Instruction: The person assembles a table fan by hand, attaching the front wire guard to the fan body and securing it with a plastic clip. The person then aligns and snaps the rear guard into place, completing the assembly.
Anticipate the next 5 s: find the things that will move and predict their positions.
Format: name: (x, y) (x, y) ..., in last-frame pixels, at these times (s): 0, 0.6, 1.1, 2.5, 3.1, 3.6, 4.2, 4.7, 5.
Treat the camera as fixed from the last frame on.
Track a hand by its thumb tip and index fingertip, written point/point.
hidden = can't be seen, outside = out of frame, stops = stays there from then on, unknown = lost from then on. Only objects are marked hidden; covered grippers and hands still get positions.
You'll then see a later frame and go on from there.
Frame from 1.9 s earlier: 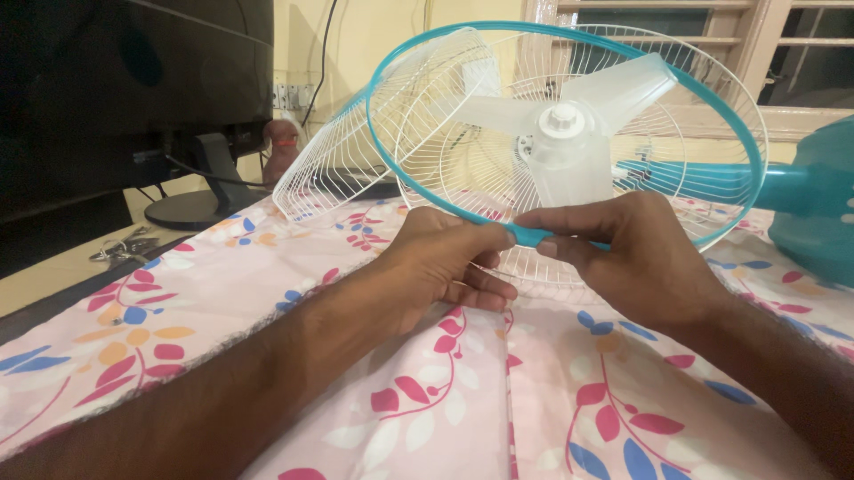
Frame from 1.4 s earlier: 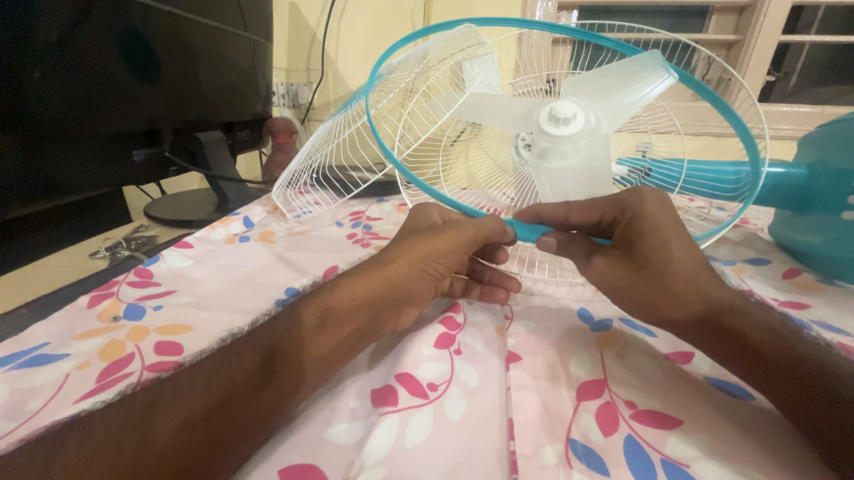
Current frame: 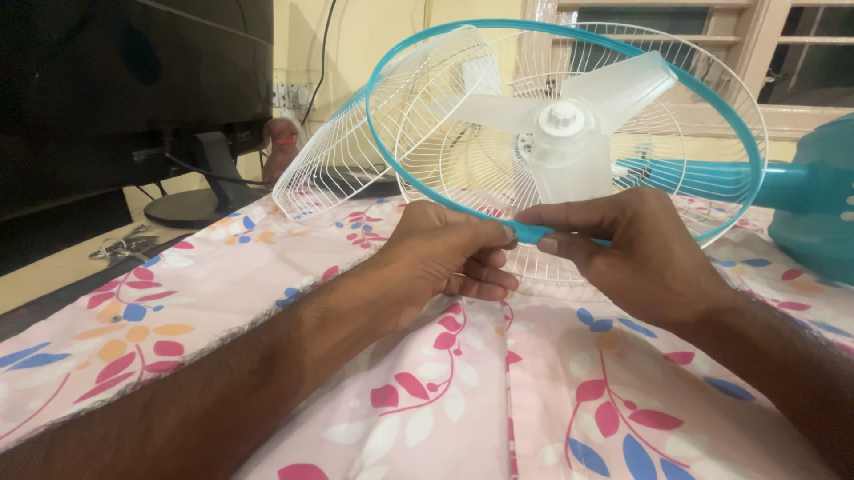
teal plastic guard ring: (564, 136) (564, 135) (563, 138) (564, 137) (563, 134) (529, 102) (558, 131) (562, 136) (564, 137)
left hand: (507, 232)/(507, 249) (509, 236)/(507, 253) (508, 236)/(507, 252) (509, 231)/(505, 250) (476, 209)/(487, 234) (483, 204)/(490, 207) (491, 208)/(500, 222) (488, 213)/(489, 240) (500, 225)/(497, 246)
right hand: (540, 242)/(526, 218) (543, 244)/(523, 217) (540, 243)/(526, 219) (543, 243)/(527, 217) (540, 253)/(526, 219) (541, 242)/(544, 226) (539, 247)/(544, 232) (536, 248)/(525, 225) (535, 253)/(519, 214)

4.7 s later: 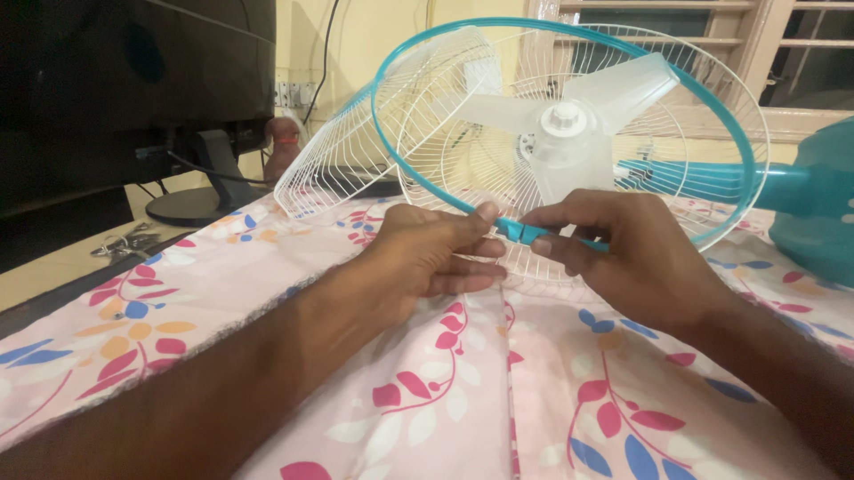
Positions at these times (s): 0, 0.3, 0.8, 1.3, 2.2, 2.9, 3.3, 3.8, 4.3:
left hand: (491, 212)/(491, 239) (502, 223)/(499, 245) (504, 231)/(508, 248) (502, 231)/(501, 246) (516, 237)/(522, 247) (520, 237)/(521, 254) (518, 237)/(520, 254) (520, 260)/(523, 250) (463, 199)/(462, 219)
right hand: (539, 246)/(528, 224) (537, 252)/(521, 213) (556, 256)/(508, 213) (556, 245)/(513, 218) (557, 243)/(513, 220) (562, 253)/(513, 185) (560, 253)/(514, 187) (555, 248)/(518, 179) (542, 248)/(505, 205)

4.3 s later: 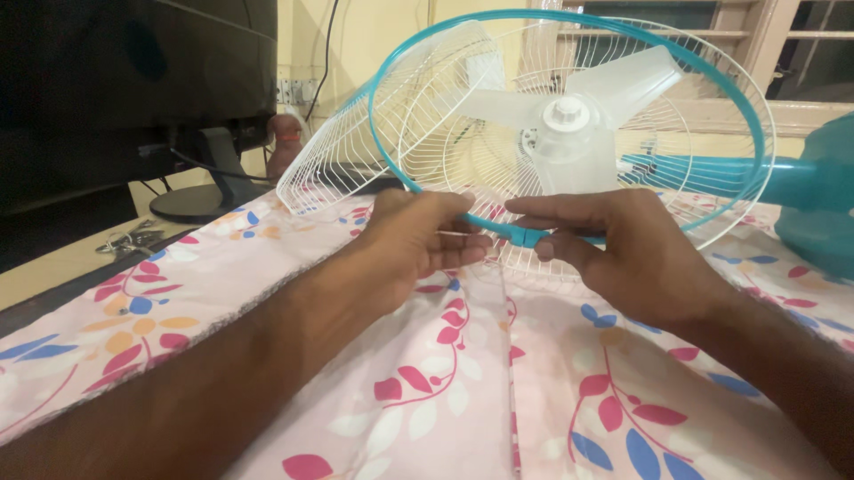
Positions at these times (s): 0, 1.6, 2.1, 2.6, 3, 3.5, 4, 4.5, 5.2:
teal plastic guard ring: (566, 128) (642, 75) (650, 64) (667, 56) (617, 85) (590, 110) (610, 95) (603, 132) (608, 147)
white wire front guard with teal cap: (382, 117) (386, 111) (348, 77) (328, 90) (315, 99) (271, 100) (288, 130) (309, 155) (321, 203)
left hand: (467, 193)/(466, 213) (378, 192)/(340, 128) (279, 87)/(262, 65) unknown
right hand: (547, 242)/(510, 198) (631, 183)/(607, 200) (638, 174)/(622, 189) (635, 188)/(617, 201) (627, 208)/(609, 221) (618, 213)/(601, 228) (626, 201)/(607, 214) (722, 204)/(691, 214) (768, 200)/(723, 198)

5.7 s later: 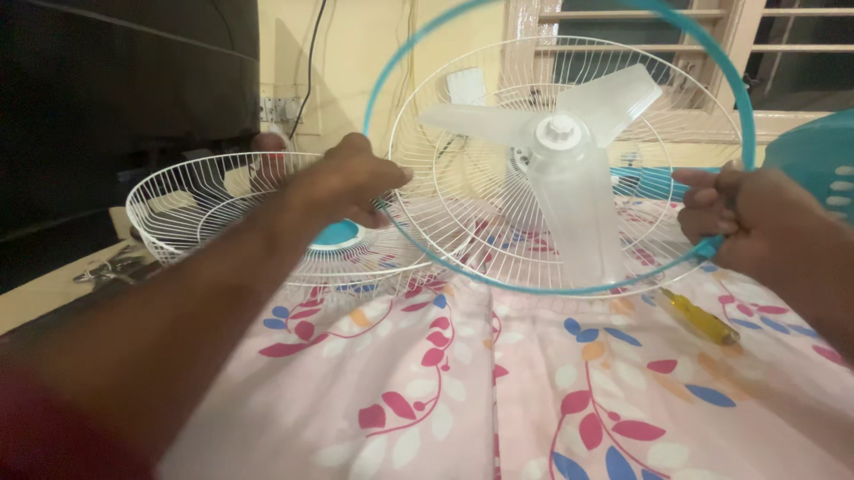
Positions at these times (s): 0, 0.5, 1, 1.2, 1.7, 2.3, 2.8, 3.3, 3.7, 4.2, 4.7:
teal plastic guard ring: (558, 137) (567, 124) (569, 155) stops
left hand: (408, 169)/(376, 165) (400, 165)/(379, 159) (395, 172)/(382, 174) (394, 173)/(383, 178) (399, 176)/(383, 174) (401, 185)/(385, 183) (402, 187)/(389, 193) (406, 189)/(381, 183) (405, 189)/(387, 191) (407, 190)/(380, 181) (415, 188)/(389, 197)
right hand: (719, 180)/(688, 178) (731, 140)/(744, 148) (752, 110)/(755, 146) (751, 111)/(754, 136) (746, 115)/(747, 129) (741, 120)/(737, 127) (739, 118)/(739, 118) stops

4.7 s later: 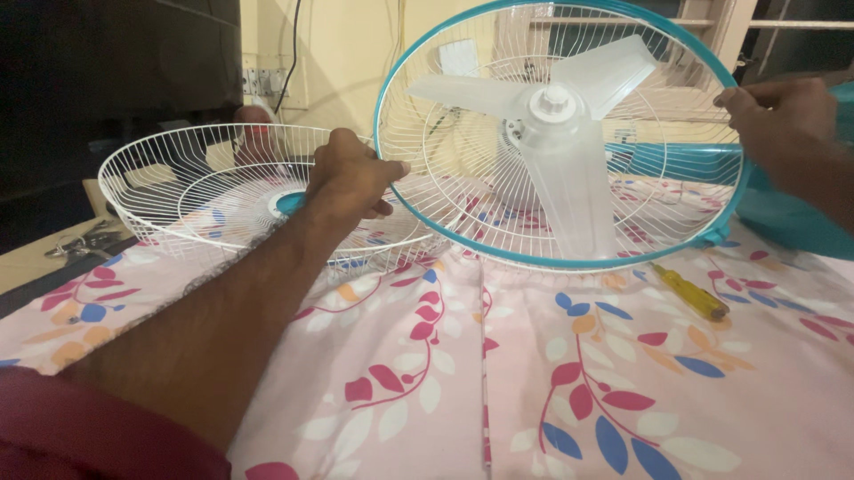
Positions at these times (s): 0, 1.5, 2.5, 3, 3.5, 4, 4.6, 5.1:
left hand: (404, 167)/(378, 176) (400, 166)/(375, 169) (413, 177)/(374, 164) (431, 207)/(416, 213) (436, 210)/(426, 216) (448, 220)/(428, 221) (455, 228)/(392, 165) (445, 238)/(463, 239)
right hand: (734, 102)/(734, 100) (720, 92)/(726, 95) (729, 173)/(728, 142) (720, 258)/(692, 223) (671, 231)/(659, 233) (657, 242)/(651, 244) (677, 239)/(652, 216) (636, 206)/(682, 138)

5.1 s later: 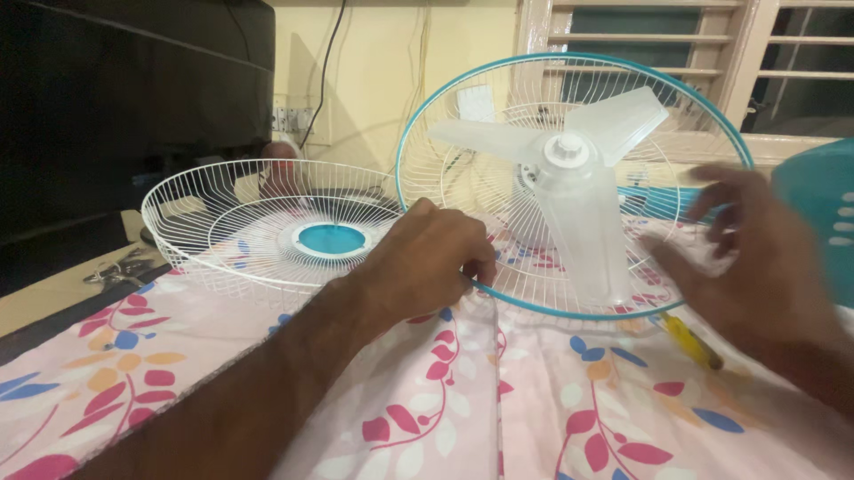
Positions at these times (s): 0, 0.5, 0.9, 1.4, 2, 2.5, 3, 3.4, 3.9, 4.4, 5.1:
teal plastic guard ring: (574, 185) (580, 188) (579, 185) (584, 171) (587, 177) (584, 177) (580, 186) stops
left hand: (461, 282)/(478, 284) (483, 282)/(497, 289) (483, 284)/(496, 283) (500, 256)/(515, 245) (493, 255)/(511, 243) (499, 268)/(510, 250) (430, 188)/(395, 183) (403, 192)/(387, 184) (402, 196)/(391, 197) (402, 194)/(386, 181) (403, 195)/(385, 179)
right hand: (647, 257)/(689, 193) (554, 327)/(552, 311) (544, 320)/(541, 301) (556, 288)/(566, 262) (563, 300)/(548, 262) (561, 305)/(543, 271) (548, 328)/(544, 304) (544, 334)/(535, 308) (546, 314)/(549, 296) (760, 185)/(755, 198) (760, 233)/(753, 229)

